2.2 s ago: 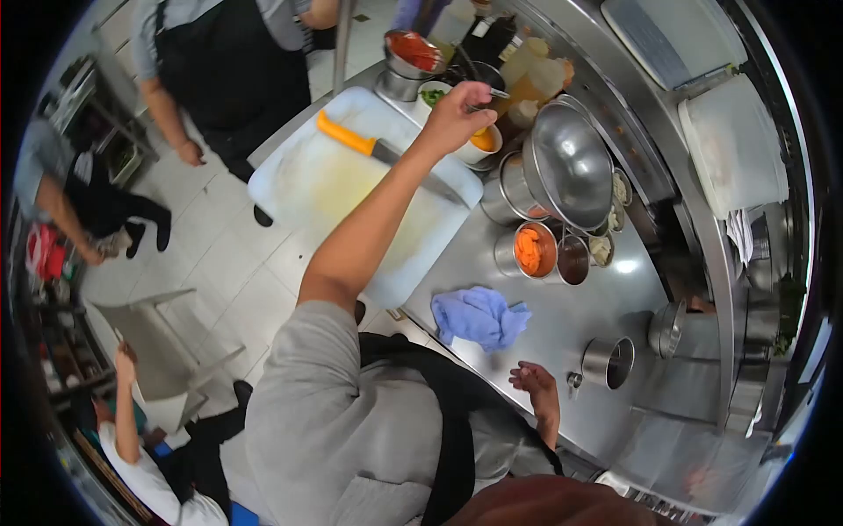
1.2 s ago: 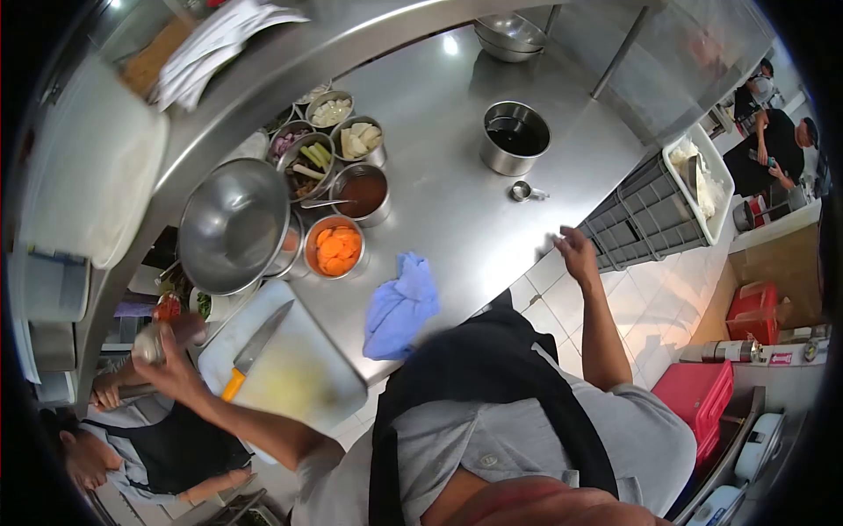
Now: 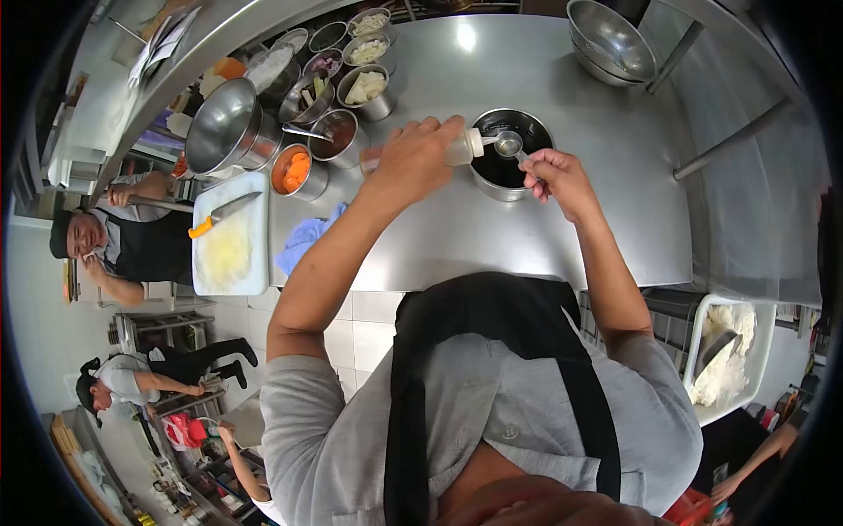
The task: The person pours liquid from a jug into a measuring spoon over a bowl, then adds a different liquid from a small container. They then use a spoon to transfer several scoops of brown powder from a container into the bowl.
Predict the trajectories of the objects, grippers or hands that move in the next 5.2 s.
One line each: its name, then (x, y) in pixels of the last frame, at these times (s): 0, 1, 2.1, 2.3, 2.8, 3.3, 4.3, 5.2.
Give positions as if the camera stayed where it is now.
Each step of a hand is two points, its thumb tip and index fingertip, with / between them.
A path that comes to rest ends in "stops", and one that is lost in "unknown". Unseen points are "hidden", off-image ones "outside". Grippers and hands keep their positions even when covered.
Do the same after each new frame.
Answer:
translucent squeeze bottle: (424, 153) (425, 123) (418, 139) (415, 145) (429, 130) (433, 122) (426, 131) (430, 124)
metal measuring spoon: (514, 147) (511, 151) (526, 122) (523, 127) (515, 148) (518, 151) (526, 124) (518, 147)
left hand: (444, 165)/(458, 121) (455, 133)/(473, 118) (446, 155)/(450, 108) (444, 160)/(449, 113) (465, 139)/(475, 120) (472, 132)/(477, 120) (456, 147)/(457, 97) (469, 135)/(474, 120)
right hand: (527, 162)/(526, 169) (528, 162)/(522, 169) (545, 145)/(541, 139) (547, 145)/(542, 131) (534, 158)/(528, 161) (538, 160)/(533, 163) (548, 141)/(543, 129) (539, 155)/(534, 157)

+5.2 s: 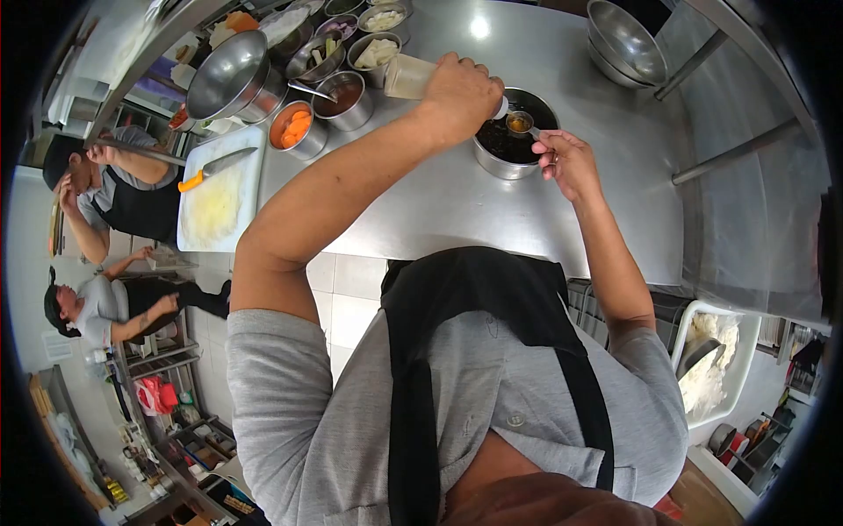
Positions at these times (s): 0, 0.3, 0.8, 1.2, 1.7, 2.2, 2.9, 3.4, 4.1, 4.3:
metal measuring spoon: (524, 125) (523, 124) (524, 123) (535, 92) (523, 122) (524, 122) (522, 122) (524, 114) (523, 124) (523, 124)
left hand: (479, 103)/(485, 90) (474, 102)/(486, 89) (466, 108)/(484, 85) (463, 112)/(471, 73) (479, 106)/(486, 92) (475, 102)/(488, 90) (465, 112)/(480, 86) (464, 106)/(475, 86) (478, 104)/(481, 97) (477, 107)/(479, 99)
right hand: (545, 133)/(539, 135) (545, 132)/(539, 133) (545, 131)/(541, 131) (557, 114)/(551, 102) (545, 129)/(540, 130) (545, 129)/(540, 131) (546, 129)/(540, 125) (546, 123)/(539, 122) (546, 130)/(540, 131) (546, 129)/(540, 130)

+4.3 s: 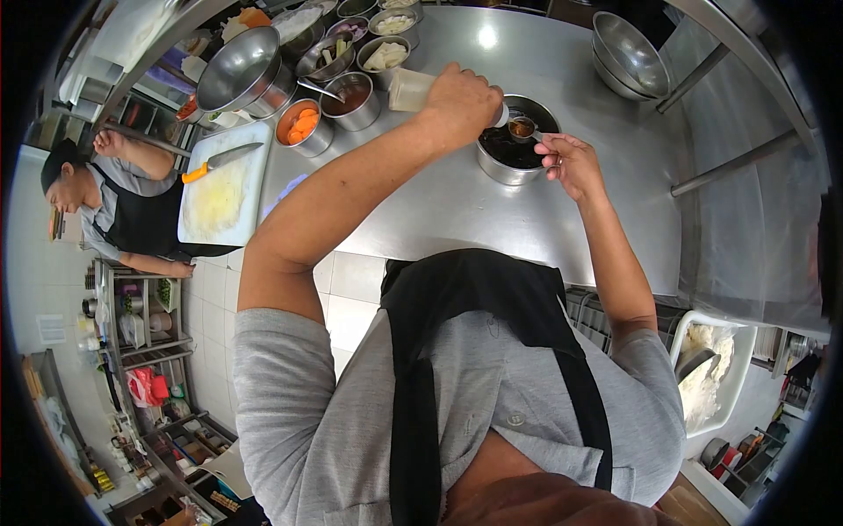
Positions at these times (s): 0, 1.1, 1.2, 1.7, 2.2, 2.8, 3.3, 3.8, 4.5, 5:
translucent squeeze bottle: (445, 100) (444, 98) (449, 94) (453, 92) (448, 96) (445, 125) (358, 152) (156, 157) (237, 63) hidden
metal measuring spoon: (526, 130) (524, 127) (526, 127) (530, 130) (530, 133) (556, 104) (569, 130) (399, 157) (375, 162) (382, 155)
left hand: (482, 111)/(484, 104) (475, 110)/(491, 93) (479, 108)/(495, 94) (493, 109)/(493, 102) (482, 108)/(492, 101) (465, 147)/(458, 97) (365, 176)/(362, 126) (164, 152)/(151, 145) (240, 65)/(229, 57) (235, 152)/(238, 146)
right hand: (548, 136)/(542, 137) (548, 133)/(541, 133) (549, 134)/(543, 133) (554, 138)/(546, 137) (554, 140)/(546, 139) (575, 132)/(571, 117) (569, 161)/(570, 151) (409, 170)/(409, 173) (380, 175)/(385, 177) (391, 165)/(389, 164)

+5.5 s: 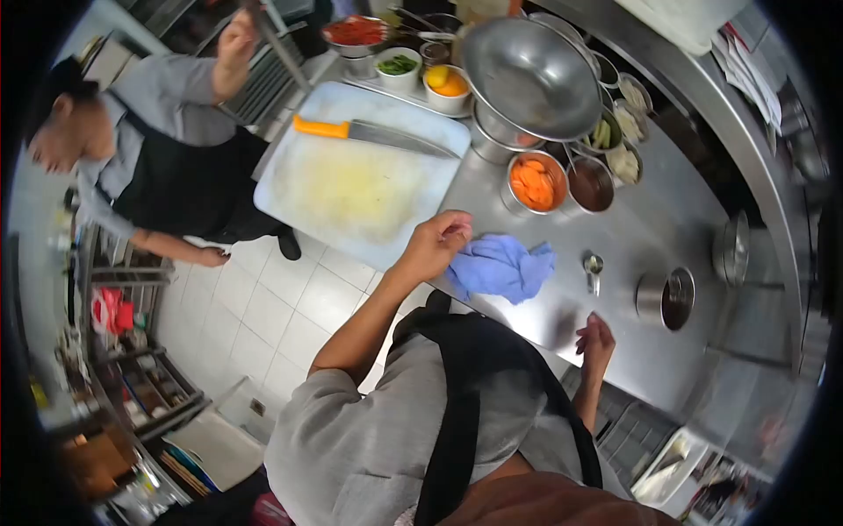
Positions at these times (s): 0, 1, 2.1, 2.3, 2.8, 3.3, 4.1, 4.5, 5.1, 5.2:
long metal spoon: hidden hidden hidden hidden (487, 338) (514, 480) (509, 487) (507, 489) (575, 470) (596, 463)
yellow plastic lid: hidden hidden hidden hidden (591, 360) (591, 360) (577, 371) (569, 377) (604, 457) (627, 432)
plastic jar of brown powder: hidden hidden hidden hidden hidden (584, 466) (576, 404) (573, 383) (614, 490) (630, 470)
left hand: (467, 232)/(467, 223) outside outside outside (398, 328)/(424, 310) (513, 467)/(515, 463) (586, 343)/(580, 338) (561, 370)/(559, 357) (590, 453)/(594, 438) (611, 435)/(613, 418)
right hand: (590, 315)/(591, 310) (533, 291)/(536, 294) (533, 293)/(539, 292) (534, 294)/(538, 295) (469, 380)/(479, 354) (519, 476)/(521, 458) (446, 494)/(432, 488) (506, 489)/(493, 487) (581, 464)/(569, 460) (606, 457)/(596, 450)

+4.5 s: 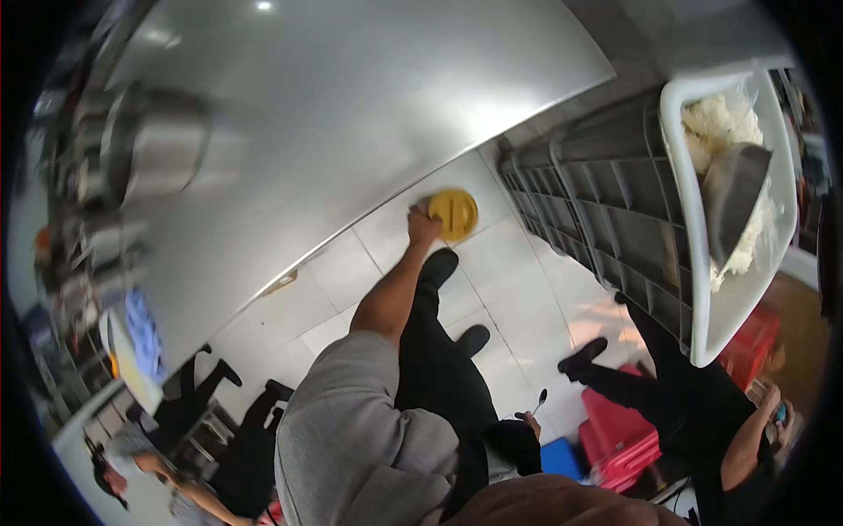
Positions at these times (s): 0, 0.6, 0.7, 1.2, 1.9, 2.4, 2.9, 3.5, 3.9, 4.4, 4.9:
long metal spoon: (537, 404) (511, 393) (466, 412) (118, 205) (143, 214) (132, 230) (114, 231) (115, 227) (109, 231) (112, 181) (113, 208)
yellow plastic lid: (452, 214) (222, 496) (154, 463) (93, 358) (110, 366) (92, 352) (96, 355) (92, 355) (103, 364) (97, 347) (97, 355)
plastic jar of brown powder: (449, 224) outside (172, 514) (130, 397) (151, 348) (132, 335) (131, 342) (129, 338) (138, 350) (143, 324) (145, 332)
left hand: (436, 217)/(420, 208) (208, 488)/(190, 466) (159, 467)/(145, 444) (116, 359)/(98, 325) (146, 371)/(143, 345) (98, 322)/(106, 309) (121, 354)/(120, 333) (100, 328)/(110, 320) (121, 352)/(130, 337) (109, 326)/(122, 318) (96, 311)/(115, 316)
right hand: (530, 410)/(516, 413) (497, 388)/(484, 383) (449, 405)/(432, 389) (115, 237)/(129, 232) (146, 245)/(156, 256) (130, 263)/(141, 252) (113, 255)/(130, 260) (112, 260)/(126, 251) (109, 257)/(124, 267) (113, 220)/(126, 232) (112, 248)/(128, 241)

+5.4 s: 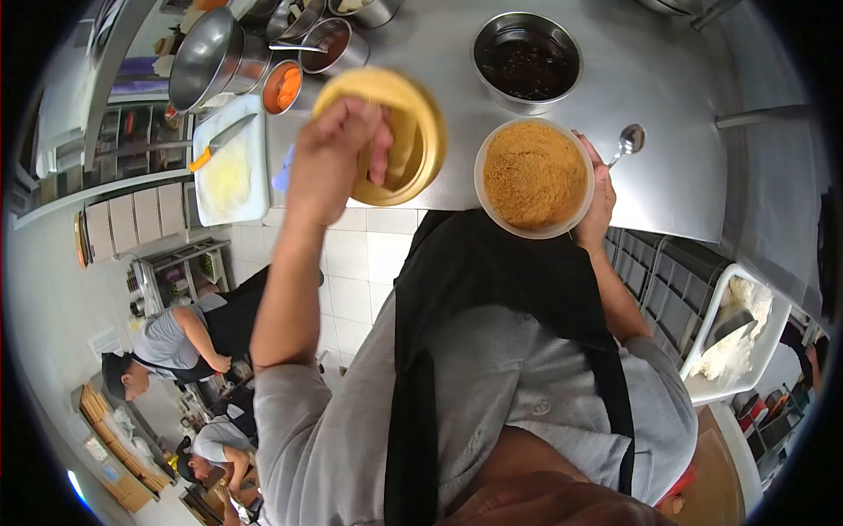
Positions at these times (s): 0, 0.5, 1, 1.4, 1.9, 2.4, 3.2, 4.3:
long metal spoon: (616, 158) (675, 199) (599, 96) (481, 137) (517, 156) (492, 150) (515, 85) (492, 57)
yellow plastic lid: (379, 137) (398, 158) (403, 149) stops
plastic jar of brown powder: (533, 178) (542, 169) (542, 169) (542, 169) (539, 161) stops
left hand: (382, 112)/(390, 119) (409, 146)/(405, 140) (537, 186)/(547, 160) (439, 166)/(442, 150) (486, 178)/(486, 166) (448, 143)/(456, 148) (453, 124)/(457, 109) (444, 66)/(452, 66)
right hand: (609, 166)/(583, 140) (675, 196)/(646, 145) (593, 108)/(531, 45) (619, 169)/(608, 163) (595, 145)/(589, 152) stops

